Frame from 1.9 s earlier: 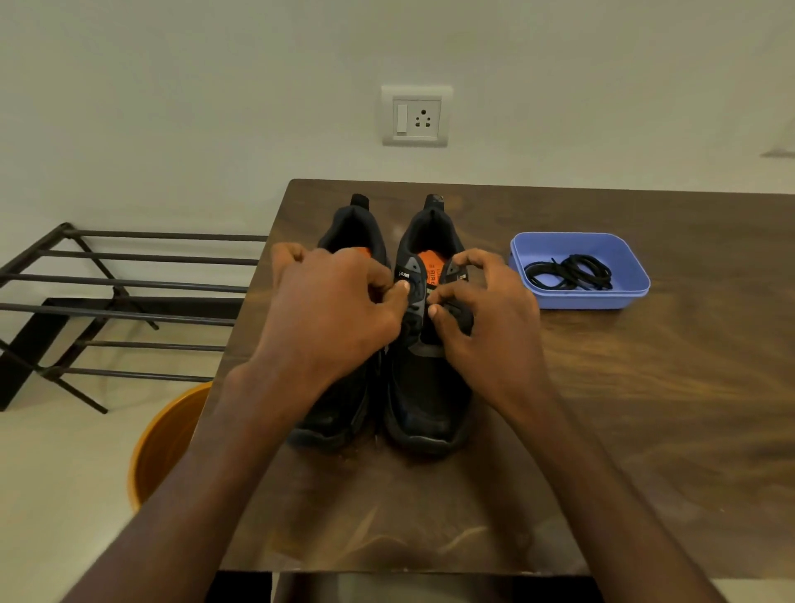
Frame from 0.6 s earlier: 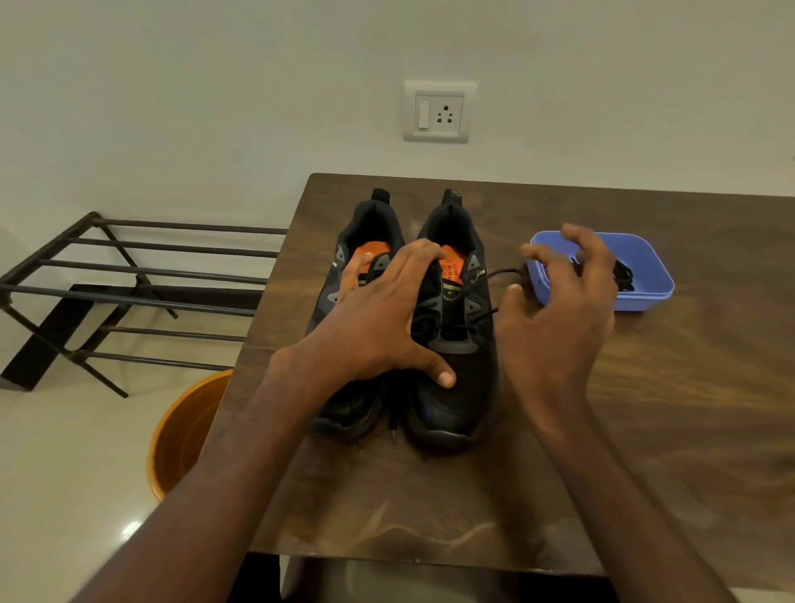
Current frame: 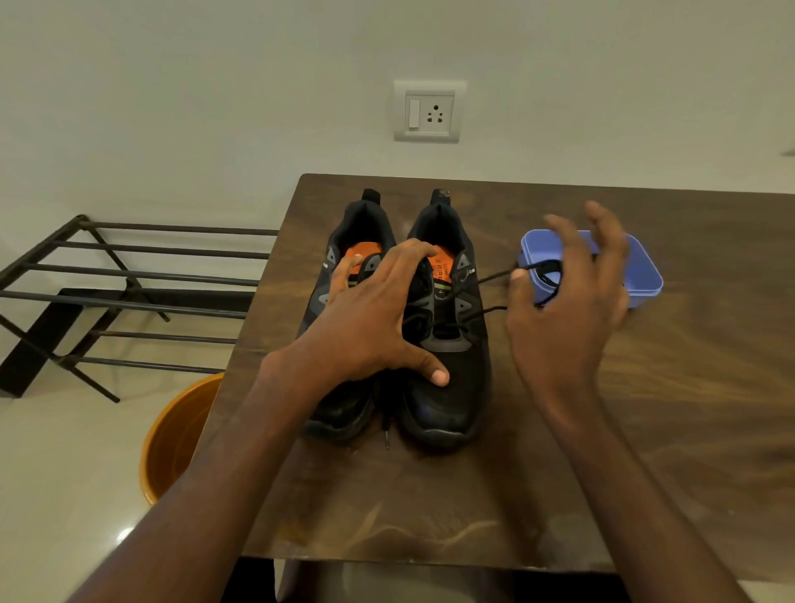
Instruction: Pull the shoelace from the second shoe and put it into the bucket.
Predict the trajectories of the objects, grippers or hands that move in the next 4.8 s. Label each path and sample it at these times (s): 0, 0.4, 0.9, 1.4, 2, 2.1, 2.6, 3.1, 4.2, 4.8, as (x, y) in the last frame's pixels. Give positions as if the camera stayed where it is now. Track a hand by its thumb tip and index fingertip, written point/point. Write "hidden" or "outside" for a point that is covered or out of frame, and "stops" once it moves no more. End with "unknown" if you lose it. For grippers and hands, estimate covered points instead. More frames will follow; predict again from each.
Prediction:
black shoelace: (509, 272) (517, 265) (497, 274) (443, 300) (442, 302) (442, 302) (493, 323) (492, 339) (447, 326) (447, 326)
left hand: (453, 374)/(437, 245) (450, 373)/(436, 244) (452, 377)/(437, 248) (452, 376)/(439, 249) (451, 374)/(446, 261) (452, 375)/(443, 276) (462, 325)/(453, 310) (439, 318)/(448, 315) (439, 301)/(443, 302) (433, 306)/(439, 309)
right hand: (523, 269)/(542, 228) (550, 261)/(546, 254) (515, 281)/(513, 271) (442, 314)/(439, 295) (443, 306)/(440, 290) (448, 305)/(443, 297) (503, 331)/(509, 335) (435, 353)/(444, 272) (432, 361)/(438, 278) (434, 359)/(438, 276)

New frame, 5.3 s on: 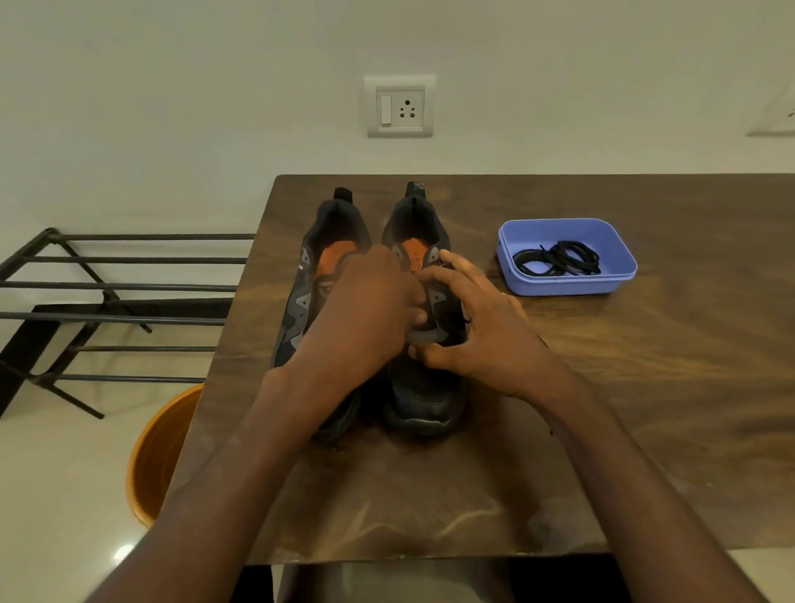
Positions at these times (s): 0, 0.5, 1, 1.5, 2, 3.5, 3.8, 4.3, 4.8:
black shoelace: (425, 321) (404, 290) (376, 321) (417, 320) (399, 298) (375, 465) stops
left hand: (416, 310)/(421, 295) (407, 253)/(410, 255) (350, 216)/(374, 229) (411, 300)/(415, 299) (388, 261)/(402, 273) (415, 372)/(416, 283) (414, 371)/(408, 277) (417, 372)/(414, 262) (416, 372)/(413, 269)
right hand: (412, 352)/(415, 268) (410, 353)/(414, 271) (409, 354)/(413, 272) (411, 354)/(411, 272) (412, 353)/(414, 270) (473, 285)/(469, 291) (410, 319)/(406, 300) (440, 300)/(437, 273) (475, 285)/(476, 250)

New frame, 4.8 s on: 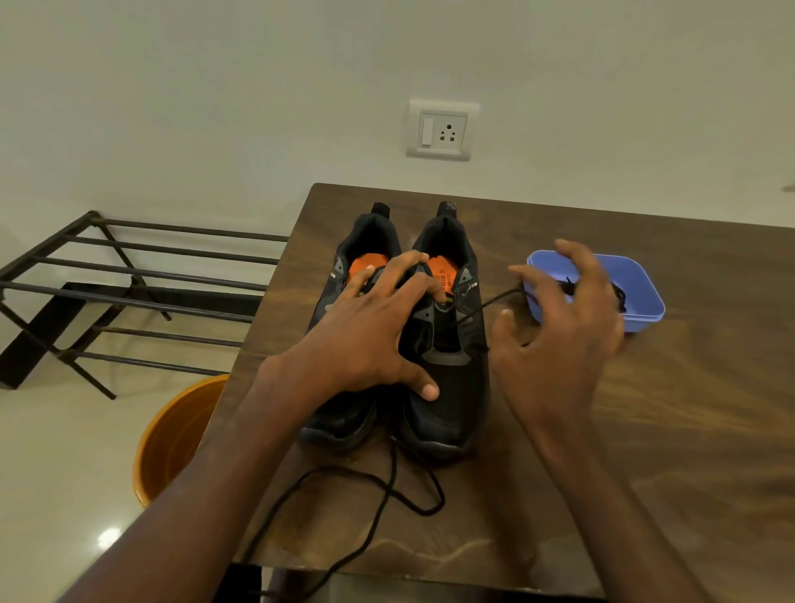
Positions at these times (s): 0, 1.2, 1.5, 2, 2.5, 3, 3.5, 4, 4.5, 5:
black shoelace: (390, 485) (390, 487) (390, 488) (389, 486) (391, 487) (389, 466) (562, 328) (503, 346) (509, 342) (575, 309)
left hand: (440, 391)/(445, 289) (439, 390)/(441, 305) (437, 394)/(433, 311) (457, 385)/(437, 302) (465, 387)/(467, 276) stops
right hand: (507, 312)/(511, 278) (488, 308)/(497, 286) (448, 328)/(446, 317) (493, 322)/(490, 321) (486, 330)/(481, 342) (460, 354)/(470, 340) (583, 268)/(557, 267) (480, 349)/(475, 349) (473, 347)/(479, 343) (600, 267)/(581, 271)

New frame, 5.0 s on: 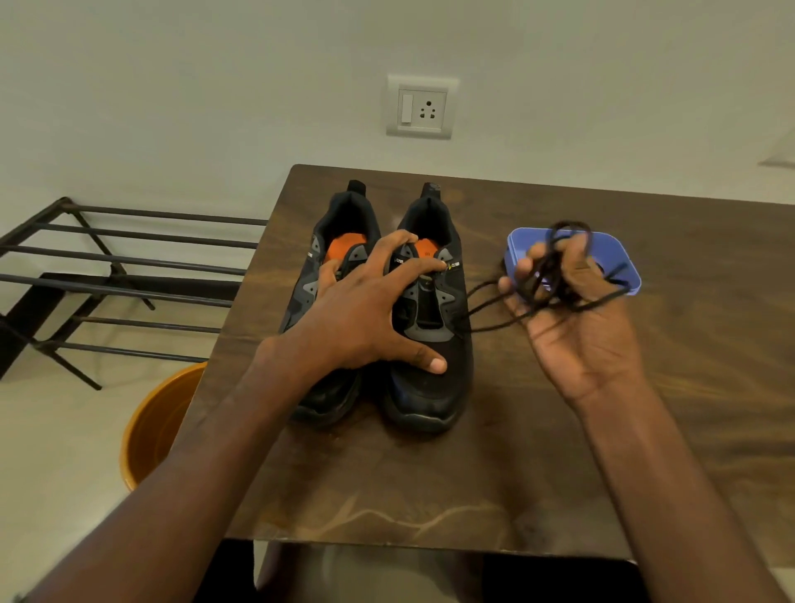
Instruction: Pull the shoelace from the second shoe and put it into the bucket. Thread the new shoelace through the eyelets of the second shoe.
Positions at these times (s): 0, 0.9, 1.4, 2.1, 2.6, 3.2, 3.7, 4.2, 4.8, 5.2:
black shoelace: (547, 281) (513, 318) (517, 324) (521, 287) (269, 270) (92, 426) (140, 482) hidden hidden hidden
left hand: (444, 364)/(445, 258) (446, 364)/(447, 257) (448, 335)/(446, 248) (480, 319)/(488, 327) (276, 252)/(289, 245) (116, 419)/(115, 416) (150, 347)/(158, 331) (375, 344)/(325, 261) (467, 288)/(466, 244) (469, 307)/(471, 278)
right hand: (571, 238)/(553, 243) (494, 306)/(495, 309) (525, 331)/(511, 320) (499, 263)/(498, 240) (292, 297)/(291, 285) (118, 422)/(122, 394) (169, 312)/(153, 301) (403, 330)/(432, 278) (554, 260)/(543, 248) (589, 273)/(598, 270)

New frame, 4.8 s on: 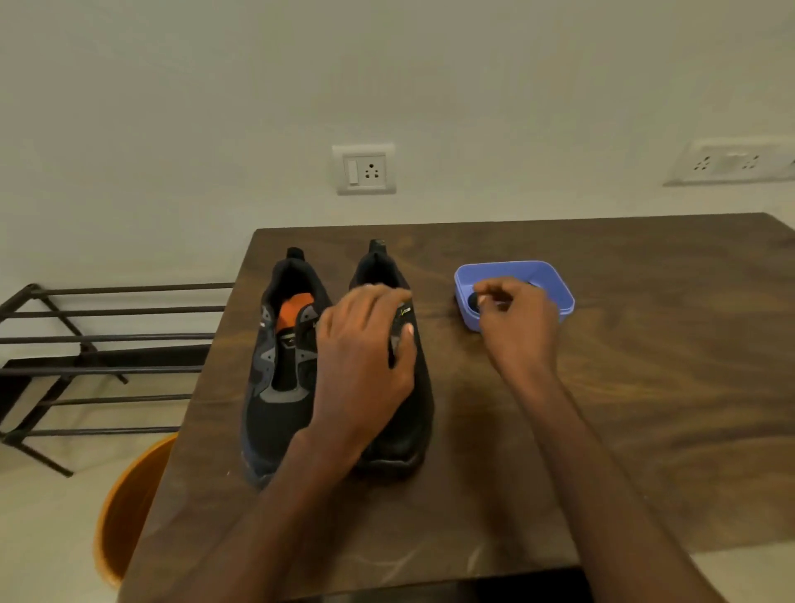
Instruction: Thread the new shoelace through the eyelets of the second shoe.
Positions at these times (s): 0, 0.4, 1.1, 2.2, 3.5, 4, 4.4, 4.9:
black shoelace: (518, 294) (516, 295) (421, 278) (422, 358) (473, 421) (468, 431) (460, 427) (460, 461)
left hand: (409, 330)/(404, 291) (418, 345)/(417, 319) (419, 331)/(362, 252) (329, 338)/(339, 355) (410, 381)/(391, 353) (390, 368)/(391, 353) (391, 365)/(392, 354) (388, 362)/(385, 355)
right hand: (487, 294)/(477, 284) (529, 298)/(535, 295) (438, 283)/(419, 277) (408, 344)/(403, 327) (418, 363)/(413, 360) (412, 364)/(404, 362) (412, 365)/(406, 360) (395, 387)/(381, 329)

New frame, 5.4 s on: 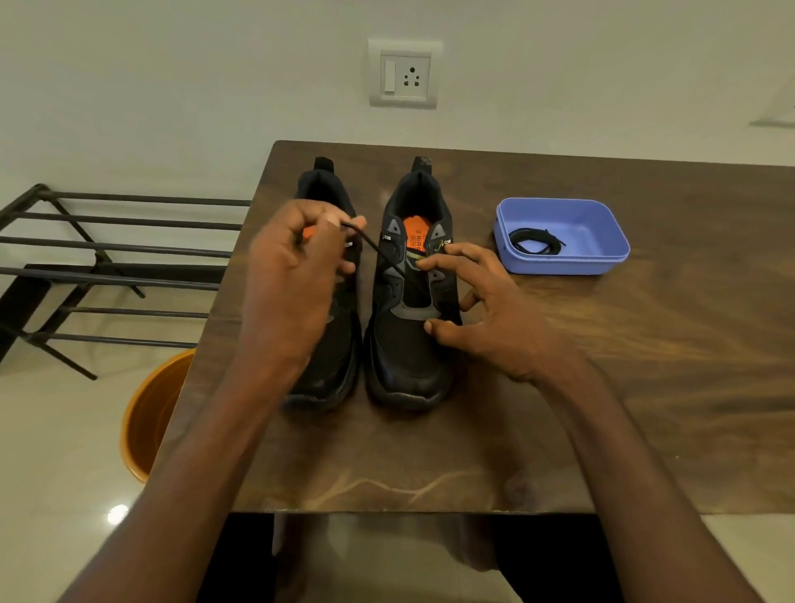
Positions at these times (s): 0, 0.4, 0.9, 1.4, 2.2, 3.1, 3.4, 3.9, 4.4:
black shoelace: (385, 255) (455, 315) (398, 257) (476, 331) (467, 352) (417, 293) (410, 293) (406, 300) (405, 299)
left hand: (328, 216)/(346, 221) (412, 306)/(414, 288) (386, 273)/(393, 235) (394, 280)/(391, 243) (370, 270)/(385, 248) (368, 294)/(397, 269) (368, 295)/(394, 275) stops
right hand: (428, 330)/(419, 265) (413, 324)/(417, 258) (399, 298)/(407, 246) (460, 251)/(455, 245) (415, 289)/(405, 271) (420, 289)/(412, 278) (410, 290)/(407, 283) (411, 304)/(402, 299) (406, 296)/(396, 286)

